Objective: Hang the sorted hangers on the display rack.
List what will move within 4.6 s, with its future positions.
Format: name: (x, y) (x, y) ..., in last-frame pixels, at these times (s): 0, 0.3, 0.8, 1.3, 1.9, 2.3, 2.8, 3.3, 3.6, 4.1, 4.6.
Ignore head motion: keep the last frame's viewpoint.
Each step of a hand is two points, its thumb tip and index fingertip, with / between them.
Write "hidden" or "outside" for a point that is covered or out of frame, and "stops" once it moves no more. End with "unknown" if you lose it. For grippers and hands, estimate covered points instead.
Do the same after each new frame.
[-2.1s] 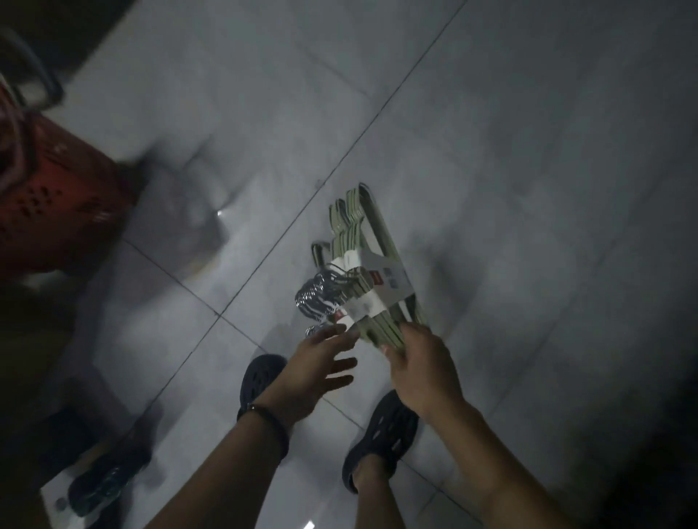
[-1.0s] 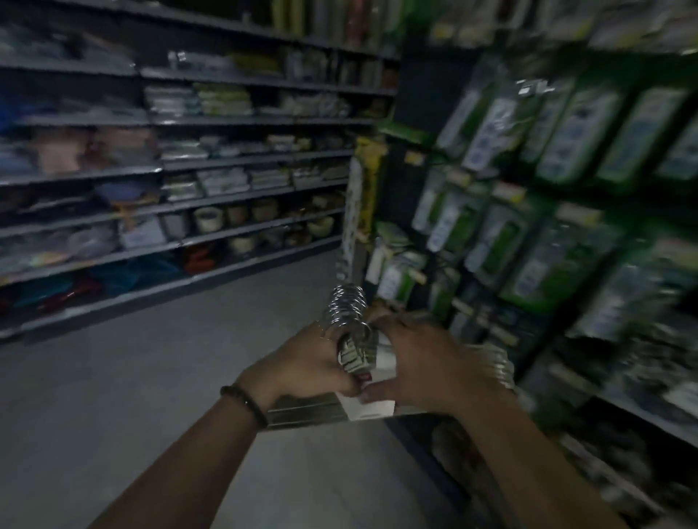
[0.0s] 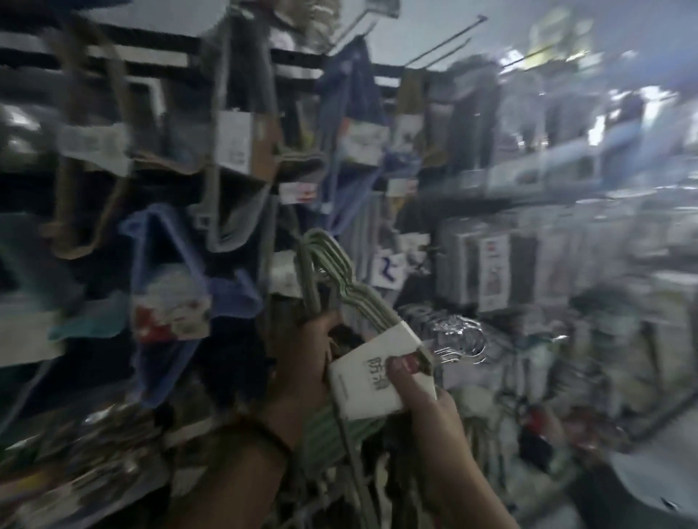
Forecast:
pale green wire hanger pack: (376, 376) (436, 332) (460, 286) (467, 275) (482, 267) (469, 253) (421, 251) (415, 249) stops
pale green wire hanger pack: (365, 360) (421, 312) (447, 265) (470, 252) (478, 242) (480, 243) (483, 248) (487, 252) (488, 257) (482, 250) (484, 245)
left hand: (336, 316)/(343, 321) (421, 280)/(420, 270) (457, 242)/(452, 231) (464, 198)/(453, 222) (471, 204)/(476, 170) (471, 192)/(479, 160) (476, 187)/(484, 159) (479, 189)/(480, 159) (482, 189)/(479, 159) (454, 189)/(482, 157) (458, 193)/(482, 157)
right hand: (389, 367)/(380, 384) (460, 316)/(510, 338) (465, 243)/(468, 254) (472, 237)/(472, 243) (483, 231)/(478, 232) (470, 214)/(469, 218) (432, 226)/(427, 222) (459, 209)/(455, 212) (463, 249)/(459, 236) (473, 224)/(466, 212) (473, 218)/(472, 221)

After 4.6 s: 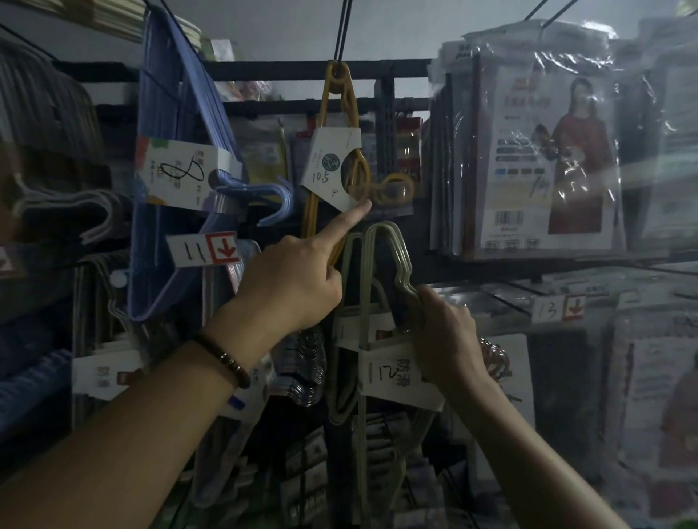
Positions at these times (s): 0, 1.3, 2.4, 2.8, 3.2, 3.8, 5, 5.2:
pale green wire hanger pack: (397, 373) (268, 397) stops
left hand: (332, 261)/(367, 187) outside unknown
right hand: (413, 304)/(410, 309) outside unknown

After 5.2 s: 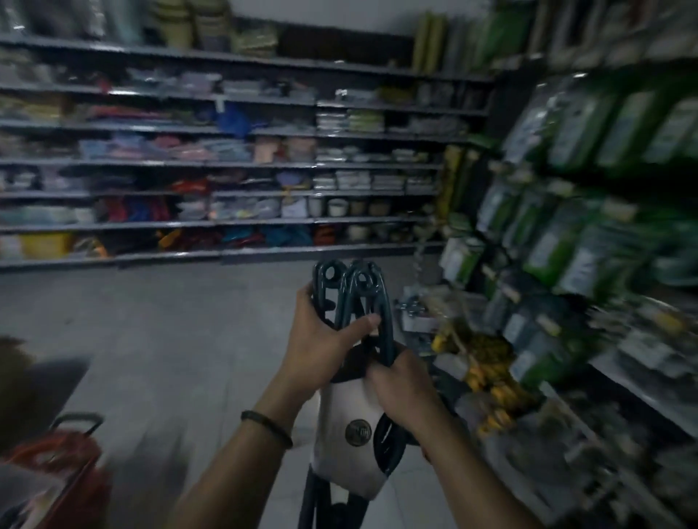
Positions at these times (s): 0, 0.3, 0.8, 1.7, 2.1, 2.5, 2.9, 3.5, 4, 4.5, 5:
dark teal plastic hanger pack: (359, 431) (524, 459) hidden hidden hidden hidden hidden hidden hidden hidden hidden
dark teal plastic hanger pack: (330, 428) (505, 452) hidden hidden hidden hidden hidden hidden hidden hidden hidden
left hand: (376, 319)/(334, 283) (569, 299)/(522, 256) unknown
right hand: (361, 348)/(362, 365) (552, 365)/(550, 362) unknown

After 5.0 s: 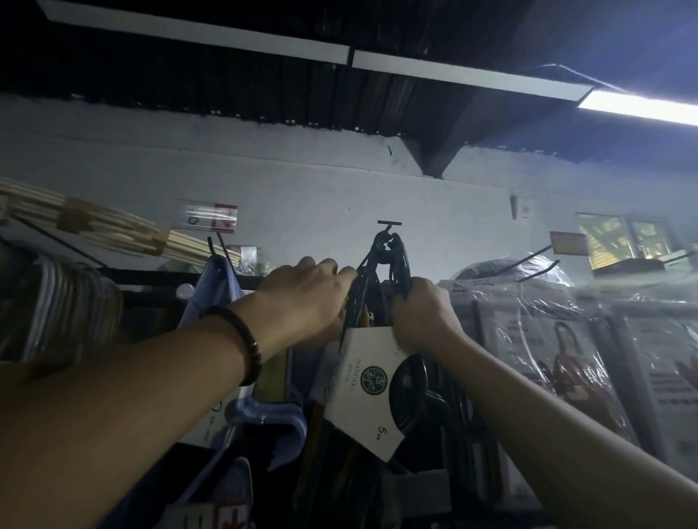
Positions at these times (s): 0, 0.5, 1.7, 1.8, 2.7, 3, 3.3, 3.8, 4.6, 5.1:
dark teal plastic hanger pack: (373, 384) (359, 392) hidden hidden hidden hidden hidden hidden hidden hidden
left hand: (327, 301)/(347, 275) (321, 371)/(320, 336) unknown
right hand: (404, 301)/(401, 311) (379, 326)/(386, 340) unknown

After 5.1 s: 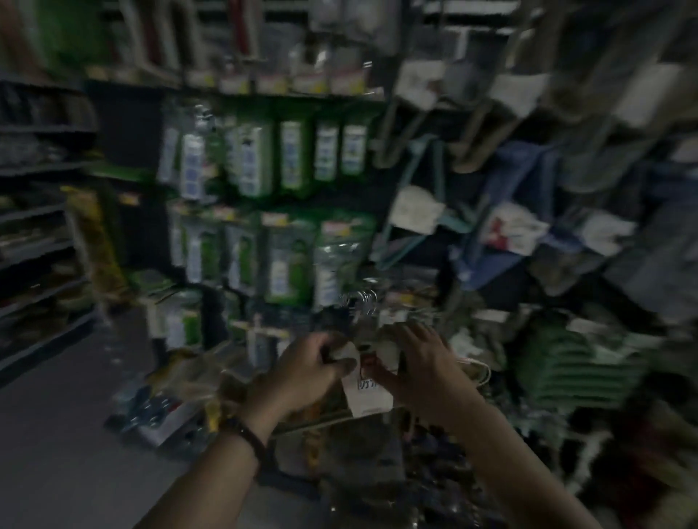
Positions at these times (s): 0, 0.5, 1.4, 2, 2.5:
pale green wire hanger pack: (368, 384) outside outside outside outside
left hand: (357, 362)/(357, 350) outside outside outside outside
right hand: (366, 364)/(381, 331) outside outside outside outside

